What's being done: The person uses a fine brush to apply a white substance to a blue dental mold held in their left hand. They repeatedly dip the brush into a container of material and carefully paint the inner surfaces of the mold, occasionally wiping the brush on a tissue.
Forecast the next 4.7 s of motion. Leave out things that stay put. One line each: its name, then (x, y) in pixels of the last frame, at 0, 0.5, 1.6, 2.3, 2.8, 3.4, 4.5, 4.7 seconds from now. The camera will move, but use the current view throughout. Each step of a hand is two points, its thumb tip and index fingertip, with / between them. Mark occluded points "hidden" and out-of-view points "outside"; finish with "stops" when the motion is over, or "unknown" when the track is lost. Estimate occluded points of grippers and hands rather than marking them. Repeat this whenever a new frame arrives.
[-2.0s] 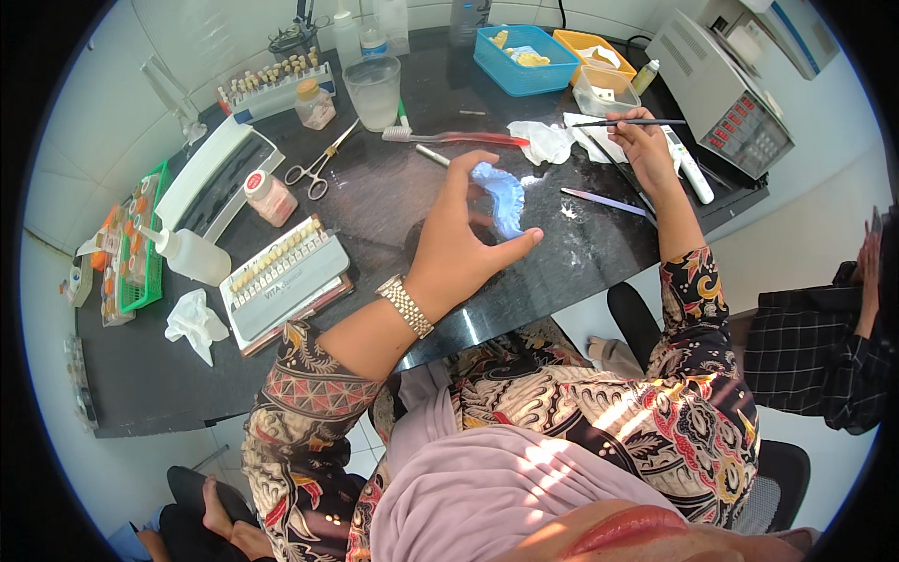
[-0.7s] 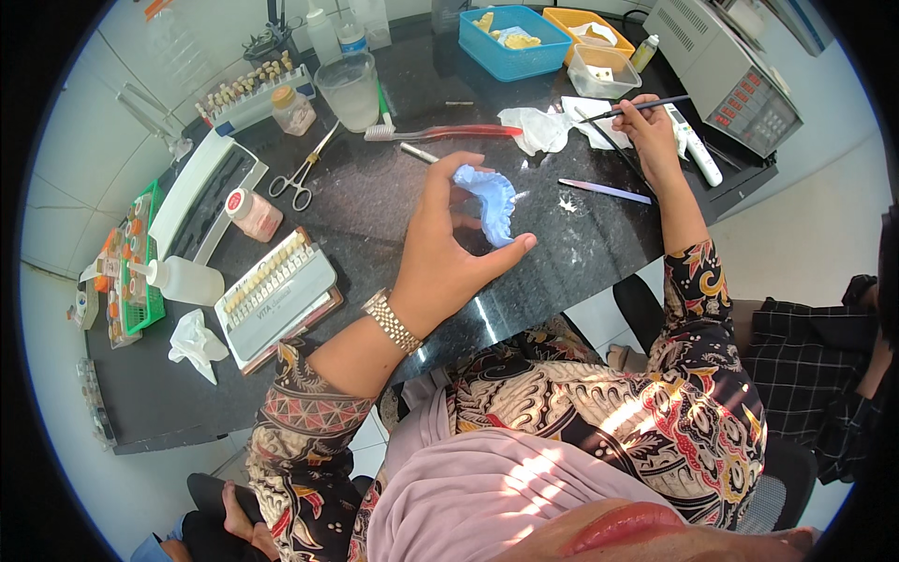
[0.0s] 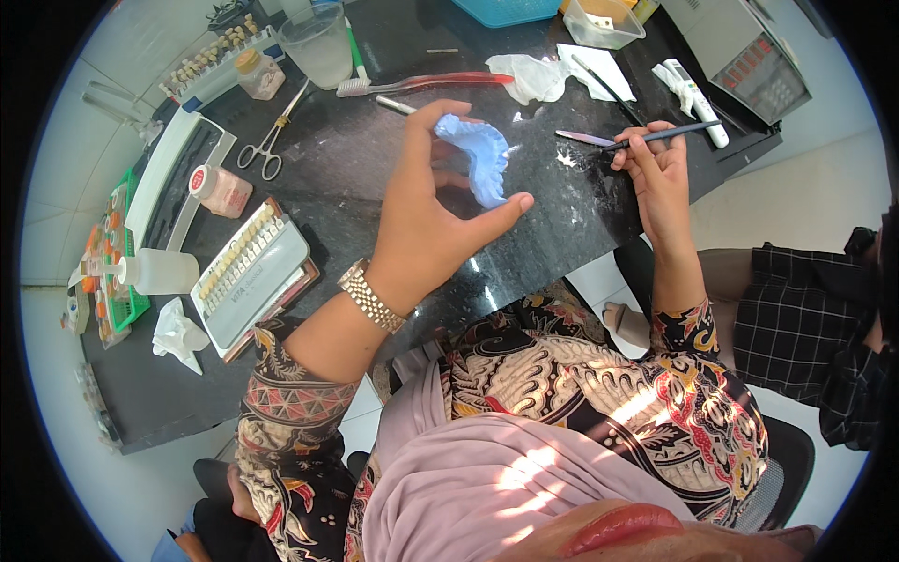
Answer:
blue dental mold: (482, 155) (474, 151) (474, 152) (477, 155) (475, 157) (477, 158) (470, 145) (466, 146)
fine brush with dark blue handle: (660, 135) (655, 137) (652, 136) (611, 94) (614, 107) (618, 107) (681, 89) (631, 110)
left hand: (527, 205)/(469, 109) (514, 200)/(457, 106) (513, 202)/(458, 108) (530, 213)/(462, 106) (527, 216)/(458, 108) (528, 213)/(462, 108) (506, 198)/(452, 109) (494, 198)/(445, 112)
right hand: (637, 137)/(649, 126) (621, 143)/(641, 130) (625, 139)/(643, 125) (569, 116)/(603, 76) (562, 129)/(604, 90) (566, 127)/(610, 92) (636, 71)/(625, 61) (610, 91)/(610, 77)

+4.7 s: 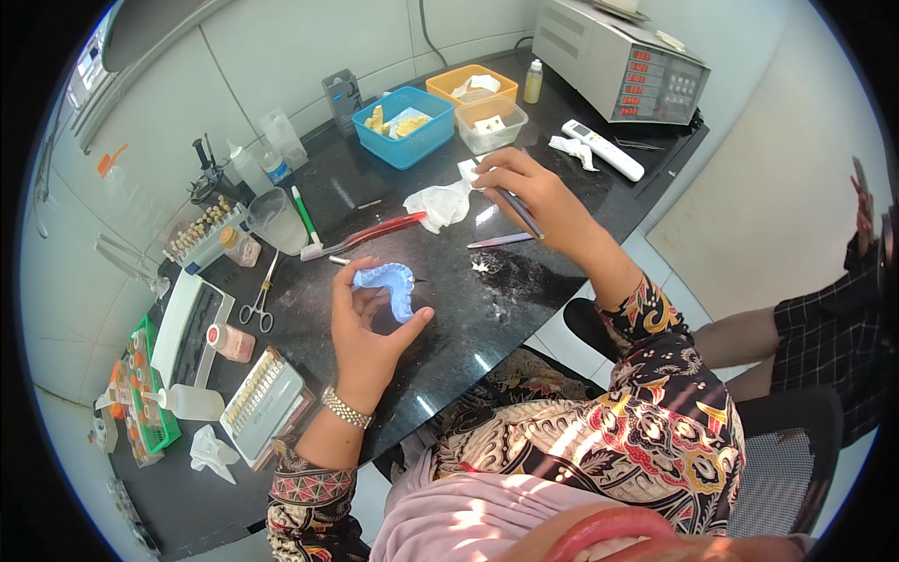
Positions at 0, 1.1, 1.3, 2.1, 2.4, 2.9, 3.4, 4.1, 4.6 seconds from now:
blue dental mold: (395, 282) (386, 286) (386, 285) (368, 281) stops
fine brush with dark blue handle: (511, 204) (481, 221) (486, 220) (485, 224) (475, 218) (475, 147) (492, 125) (520, 120) (528, 122)
left hand: (427, 315)/(373, 262) (408, 317)/(362, 265) (401, 312)/(359, 260) (388, 303)/(342, 258) (392, 310)/(338, 259) (392, 310)/(338, 258) (393, 310)/(339, 257) (380, 317)/(329, 256) (399, 310)/(336, 256)
right hand: (490, 197)/(485, 185) (476, 204)/(467, 207) (477, 203)/(468, 205) (474, 200)/(464, 202) (467, 202)/(459, 200) (467, 167)/(463, 149) (477, 150)/(475, 137) (498, 128)/(502, 118) (505, 130)/(510, 118)

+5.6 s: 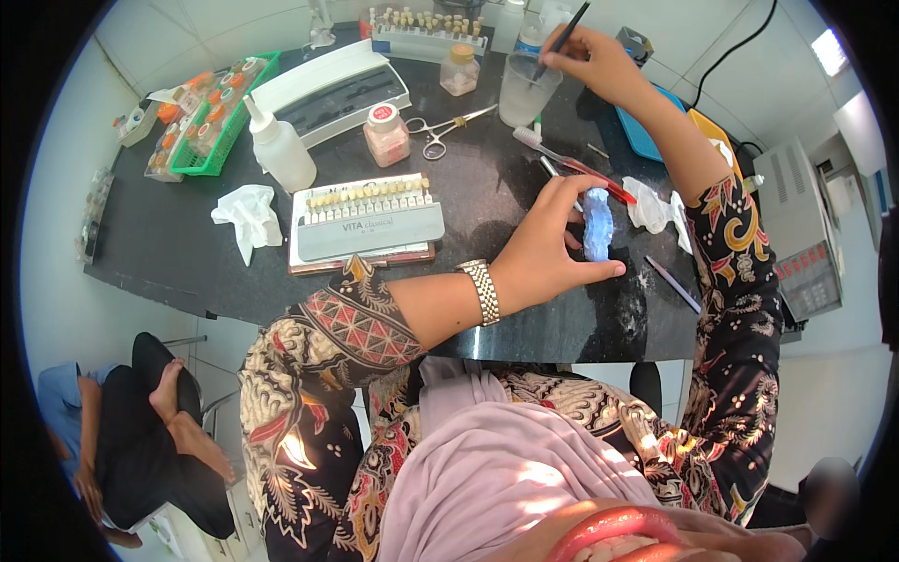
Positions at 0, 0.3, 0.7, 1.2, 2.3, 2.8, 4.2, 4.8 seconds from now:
blue dental mold: (597, 223) (590, 219) (583, 211) (583, 212) (588, 220) (603, 225) (588, 231) (589, 232)
fine brush with dark blue handle: (560, 42) (652, 121) (719, 211) (712, 217) (676, 115) hidden (693, 271) (691, 271)
left hand: (616, 274)/(603, 185) (608, 266)/(589, 184) (599, 253)/(576, 174) (599, 256)/(576, 178) (610, 270)/(590, 185) (620, 276)/(604, 194) (594, 278)/(588, 194) unknown
right hand: (554, 57)/(555, 49) (713, 91)/(703, 79) (719, 211)/(718, 204) (702, 213)/(703, 207) (680, 115)/(668, 107) (692, 100)/(674, 95) (665, 272)/(678, 264) (664, 272)/(675, 263)

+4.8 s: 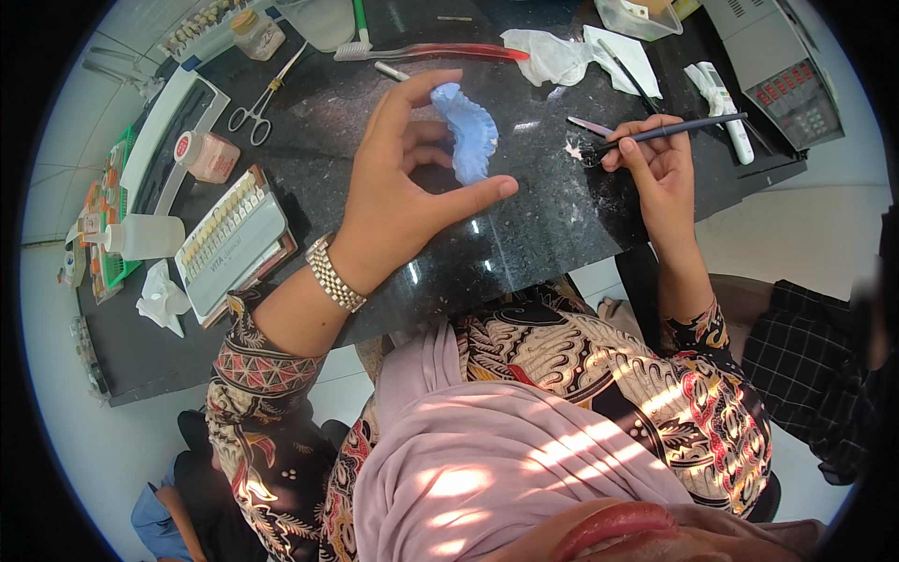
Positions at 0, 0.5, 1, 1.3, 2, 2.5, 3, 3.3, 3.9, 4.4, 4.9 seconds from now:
fine brush with dark blue handle: (666, 131) (665, 130) (664, 130) (664, 131) (669, 139) (666, 130) (666, 85) (617, 39) (630, 93) (645, 120) (649, 120)
right hand: (626, 141)/(639, 124) (630, 138)/(645, 121) (630, 136)/(643, 122) (631, 137)/(645, 120) (635, 142)/(649, 125) (631, 137)/(643, 121) (665, 90)/(663, 75) (597, 54)/(612, 21) (593, 110)/(634, 69) (589, 132)/(636, 94) (599, 131)/(647, 93)

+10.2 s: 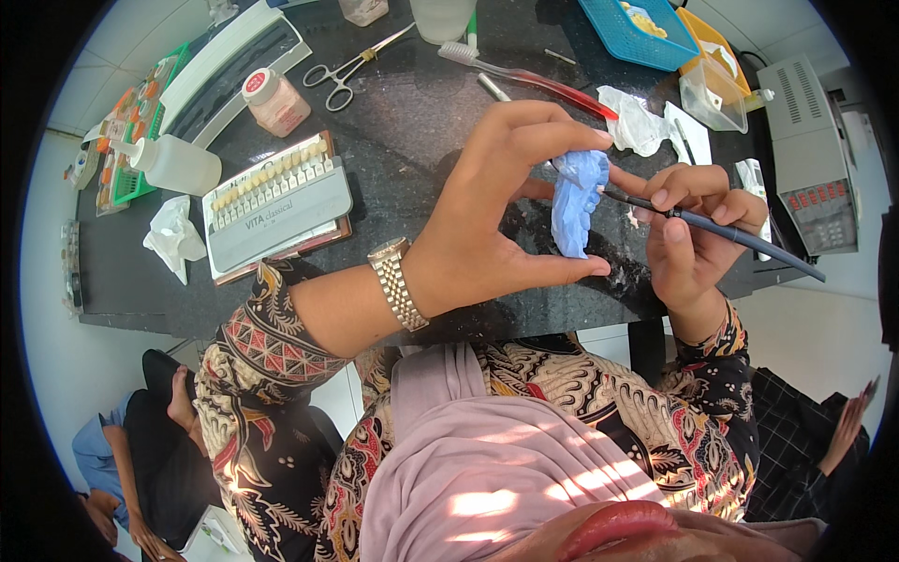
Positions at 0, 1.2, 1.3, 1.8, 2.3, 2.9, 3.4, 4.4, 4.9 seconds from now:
blue dental mold: (577, 197) (584, 189) (581, 187) (566, 174) (552, 159) (550, 154) (556, 143) (582, 178) (580, 183)
fine brush with dark blue handle: (716, 228) (740, 232) (738, 228) (722, 207) (704, 187) (707, 183) (719, 161) (728, 197) (723, 204)
left hand: (580, 272)/(596, 136) (590, 272)/(590, 135) (586, 271)/(581, 132) (570, 252)/(550, 111) (559, 230)/(529, 93) (558, 217)/(522, 84) (566, 209)/(521, 74) (591, 263)/(589, 117) (576, 262)/(583, 115)
right hand: (667, 217)/(718, 206) (679, 210)/(723, 204) (672, 208)/(719, 202) (650, 195)/(696, 187) (638, 184)/(679, 177) (644, 183)/(684, 174) (672, 157)/(676, 145) (685, 189)/(700, 173) (678, 192)/(692, 176)

